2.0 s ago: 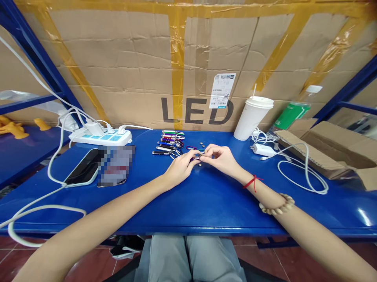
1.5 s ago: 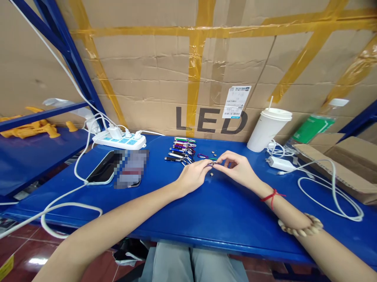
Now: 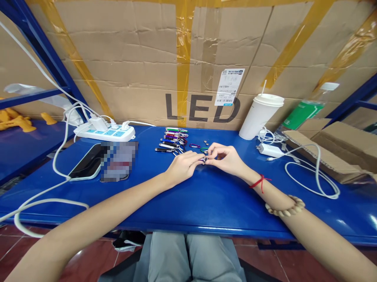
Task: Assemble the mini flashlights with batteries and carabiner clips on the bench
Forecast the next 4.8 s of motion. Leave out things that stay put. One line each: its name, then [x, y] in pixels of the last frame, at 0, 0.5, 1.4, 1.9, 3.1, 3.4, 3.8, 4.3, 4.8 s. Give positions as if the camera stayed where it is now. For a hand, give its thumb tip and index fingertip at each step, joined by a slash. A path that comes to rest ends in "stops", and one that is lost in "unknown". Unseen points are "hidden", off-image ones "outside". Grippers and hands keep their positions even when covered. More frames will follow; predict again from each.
left hand: [202, 160]/[206, 159] [203, 158]/[206, 155] [201, 156]/[206, 152] [201, 159]/[205, 157] [201, 162]/[204, 161] [202, 165]/[206, 161] [200, 162]/[205, 159] [201, 159]/[205, 154] [199, 156]/[205, 149]
right hand: [204, 161]/[212, 164] [205, 158]/[211, 161] [205, 155]/[205, 152] [205, 160]/[202, 156] [201, 161]/[204, 163] [201, 163]/[206, 166] [197, 160]/[207, 165] [197, 156]/[206, 160] [201, 153]/[204, 154]

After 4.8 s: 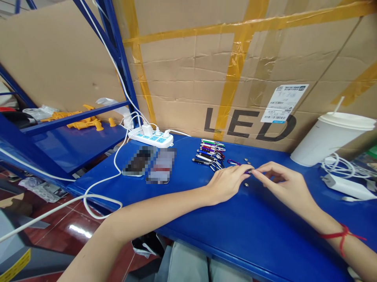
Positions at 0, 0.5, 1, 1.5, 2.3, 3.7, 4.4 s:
purple mini flashlight: [247, 172] [248, 172] [249, 180] [249, 182] [248, 179] [250, 175] [252, 182]
left hand: [248, 176]/[254, 169] [247, 175]/[253, 172] [248, 184]/[250, 180] [249, 185]/[249, 182] [249, 182]/[248, 178] [248, 177]/[253, 177] [253, 184]/[256, 188]
right hand: [252, 173]/[254, 174] [254, 178]/[253, 177] [254, 182]/[257, 189] [252, 184]/[263, 190] [251, 182]/[259, 187] [255, 180]/[256, 179] [259, 185]/[258, 188]

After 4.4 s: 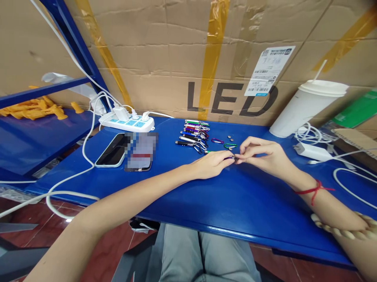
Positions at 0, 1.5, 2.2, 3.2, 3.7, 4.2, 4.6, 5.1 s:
purple mini flashlight: [233, 158] [228, 153] [228, 150] [231, 155] [229, 154] [230, 152] [227, 149] [227, 149]
left hand: [234, 160]/[236, 163] [232, 156]/[236, 153] [229, 152]/[233, 150] [229, 157]/[232, 156] [229, 156]/[231, 156] [231, 154]/[233, 153] [229, 152]/[231, 151] [228, 152]/[231, 151]
right hand: [239, 160]/[238, 163] [233, 153]/[243, 159] [236, 152]/[233, 147] [235, 159]/[238, 159] [233, 156]/[241, 158] [235, 154]/[236, 154] [233, 152]/[230, 150] [232, 152]/[230, 147]

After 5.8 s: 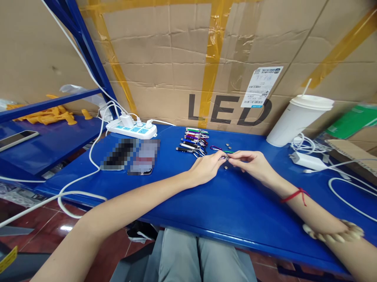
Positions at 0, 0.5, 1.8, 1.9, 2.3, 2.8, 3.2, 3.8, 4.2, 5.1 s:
right hand: [228, 161]/[226, 158] [229, 161]/[227, 158] [227, 166]/[232, 169] [228, 166]/[232, 168] [227, 165]/[231, 166] [227, 163]/[232, 165] [226, 164]/[233, 164] [227, 165]/[231, 164] [227, 164]/[230, 164] [226, 161]/[227, 163]

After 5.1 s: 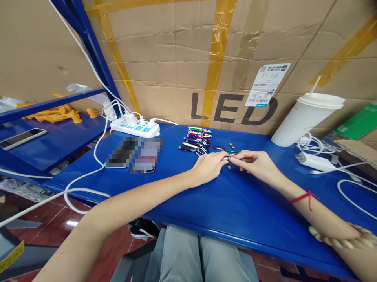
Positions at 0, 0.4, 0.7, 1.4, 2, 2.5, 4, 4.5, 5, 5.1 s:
purple mini flashlight: [226, 158] [226, 158] [226, 157] [230, 157] [230, 163] [229, 163] [231, 164] [229, 158] [232, 163] [232, 165]
left hand: [228, 160]/[230, 159] [228, 160]/[231, 159] [228, 158]/[231, 157] [229, 159]/[232, 162] [229, 165]/[227, 166] [227, 165]/[226, 166] [232, 166]/[236, 166] [229, 159]/[231, 164] [231, 165]/[230, 170] [231, 166]/[231, 170]
right hand: [230, 160]/[231, 163] [230, 161]/[230, 162] [231, 159]/[230, 161] [237, 160]/[232, 161] [236, 164]/[235, 167] [232, 166]/[236, 169] [233, 167]/[238, 156] [236, 161]/[233, 161] [238, 168]/[238, 170] [238, 168]/[238, 171]

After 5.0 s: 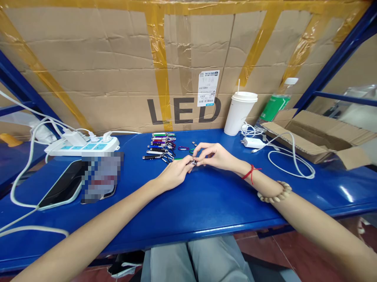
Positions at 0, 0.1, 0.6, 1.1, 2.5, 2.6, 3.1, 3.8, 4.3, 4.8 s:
purple mini flashlight: [192, 162] [193, 163] [192, 165] [190, 159] [189, 155] [189, 154] [189, 157] [192, 160] [191, 160] [184, 153]
left hand: [192, 164]/[193, 169] [192, 165]/[194, 168] [193, 166]/[194, 168] [193, 160]/[191, 161] [190, 157]/[194, 155] [190, 156]/[194, 155] [190, 158]/[192, 160] [191, 161]/[195, 165] [191, 161]/[194, 161] [185, 154]/[187, 153]
right hand: [196, 165]/[198, 167] [197, 165]/[198, 168] [195, 168]/[201, 168] [193, 159]/[197, 159] [194, 155]/[191, 154] [194, 156]/[190, 153] [195, 158]/[188, 155] [195, 161]/[194, 162] [192, 162]/[196, 161] [197, 155]/[200, 154]

